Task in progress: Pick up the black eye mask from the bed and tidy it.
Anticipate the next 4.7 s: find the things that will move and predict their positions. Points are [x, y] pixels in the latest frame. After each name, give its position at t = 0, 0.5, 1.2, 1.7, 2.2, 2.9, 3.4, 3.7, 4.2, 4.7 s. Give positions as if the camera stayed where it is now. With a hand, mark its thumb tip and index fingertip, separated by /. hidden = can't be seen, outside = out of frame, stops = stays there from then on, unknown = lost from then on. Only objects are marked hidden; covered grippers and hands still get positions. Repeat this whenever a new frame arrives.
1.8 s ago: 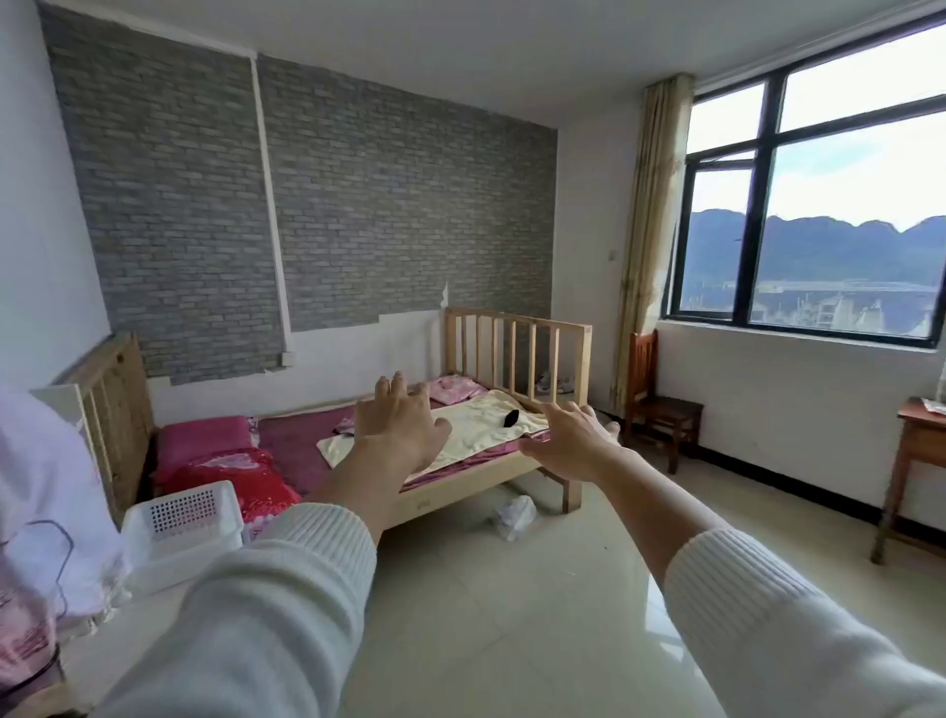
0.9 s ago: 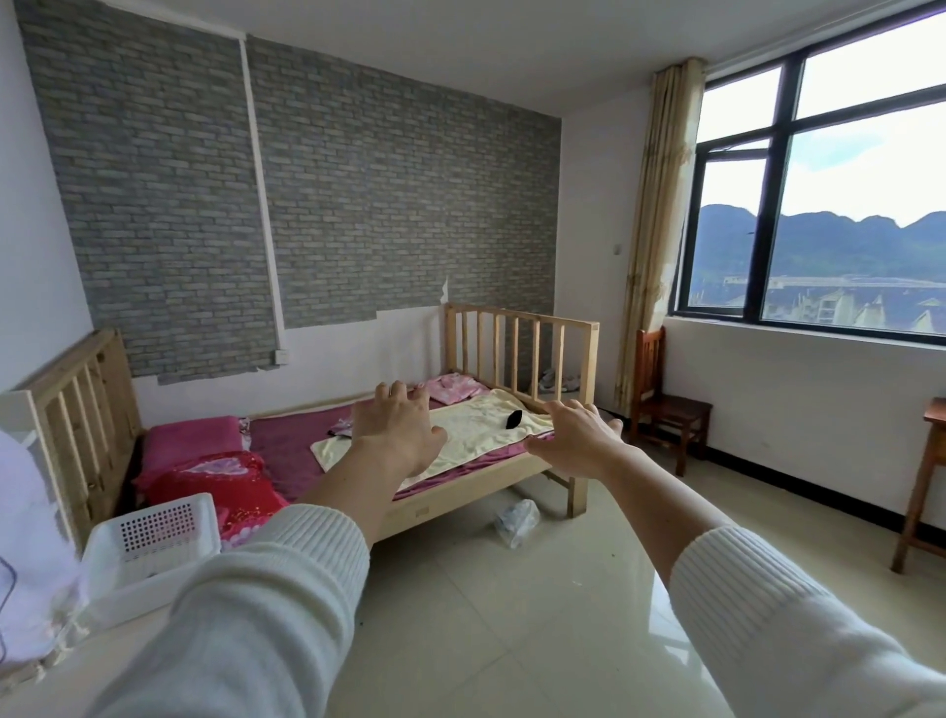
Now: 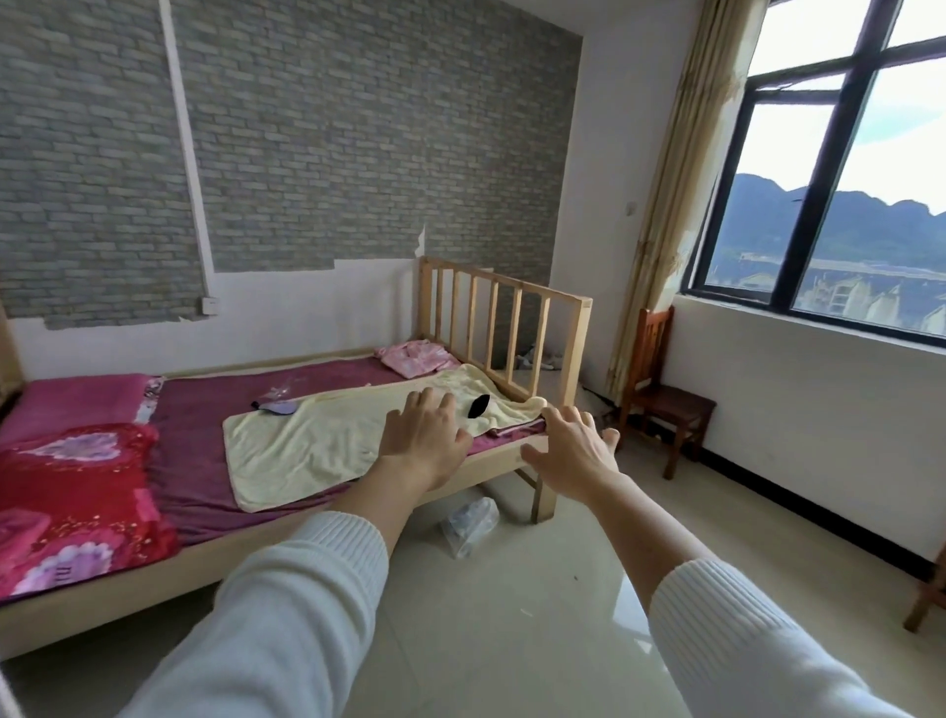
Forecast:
black and pink eye mask: [479, 406] [479, 406] [479, 406] [479, 406] [480, 406] [480, 330] [473, 311] [468, 311] [455, 308] [452, 314]
left hand: [465, 426]/[452, 400] [479, 343]/[473, 332] [486, 347]/[481, 347] [469, 389]/[465, 393] [474, 407]/[474, 412] [474, 331]/[475, 329] [466, 310]/[471, 306] [459, 316]/[466, 308] [451, 316]/[445, 307] [447, 320]/[444, 321]
right hand: [524, 444]/[539, 413] [519, 357]/[531, 344] [517, 355]/[523, 350] [492, 390]/[497, 391] [485, 407]/[489, 409] [487, 334]/[487, 329] [479, 307]/[476, 309] [475, 301]/[470, 306] [481, 292]/[480, 294] [479, 324]/[471, 327]

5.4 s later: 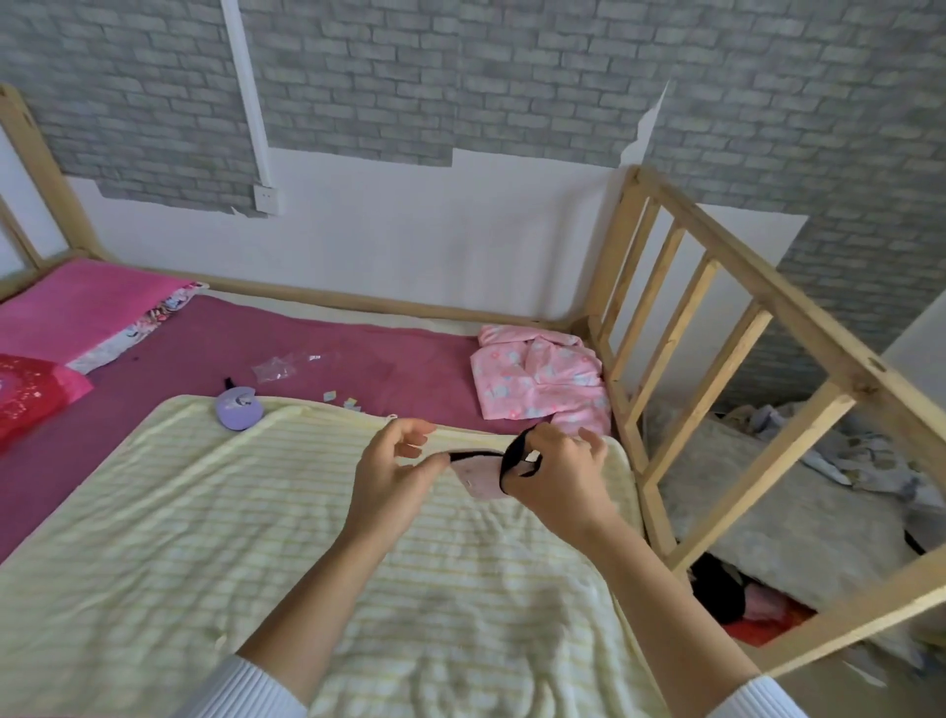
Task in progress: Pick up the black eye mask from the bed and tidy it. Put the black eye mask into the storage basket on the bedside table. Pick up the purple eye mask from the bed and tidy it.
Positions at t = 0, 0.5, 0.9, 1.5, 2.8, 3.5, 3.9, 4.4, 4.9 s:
black and pink eye mask: [482, 471] [467, 514] [257, 585] outside outside outside stops
left hand: [450, 451]/[442, 433] [441, 501]/[444, 518] [200, 590]/[211, 599] outside unknown
right hand: [511, 466]/[509, 467] [495, 512]/[496, 516] [298, 562]/[322, 561] outside outside outside outside [102, 438]/[114, 439] [214, 420]/[238, 405]

